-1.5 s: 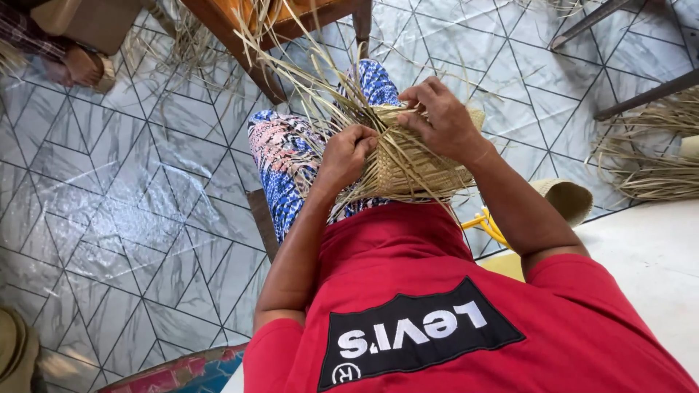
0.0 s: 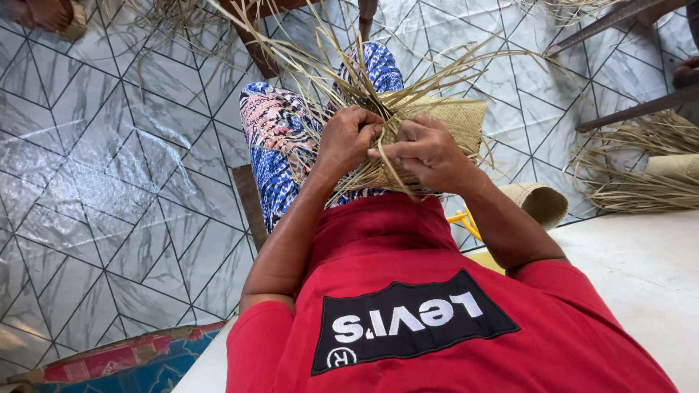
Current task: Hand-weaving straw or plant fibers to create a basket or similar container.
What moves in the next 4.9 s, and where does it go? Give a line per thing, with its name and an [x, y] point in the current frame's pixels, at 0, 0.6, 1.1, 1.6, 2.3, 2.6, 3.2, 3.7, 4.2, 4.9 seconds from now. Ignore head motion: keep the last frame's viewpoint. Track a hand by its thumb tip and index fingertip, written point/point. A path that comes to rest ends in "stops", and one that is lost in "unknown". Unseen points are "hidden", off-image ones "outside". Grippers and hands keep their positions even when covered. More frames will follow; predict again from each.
left hand: [380, 127]/[379, 128] [378, 129]/[379, 129] [387, 137]/[379, 132] [386, 130]/[382, 133] [389, 131]/[381, 131] [387, 132]/[381, 129] [380, 131]/[379, 131] [383, 128]/[381, 135] [378, 133]/[373, 144] [388, 131]/[383, 145]
right hand: [390, 156]/[386, 159] [390, 127]/[396, 127] [390, 116]/[401, 122] [399, 114]/[410, 116] [405, 131]/[410, 131] [390, 130]/[397, 126] [389, 125]/[399, 124] [389, 126]/[395, 124] [389, 124]/[400, 120] [392, 129]/[401, 122]

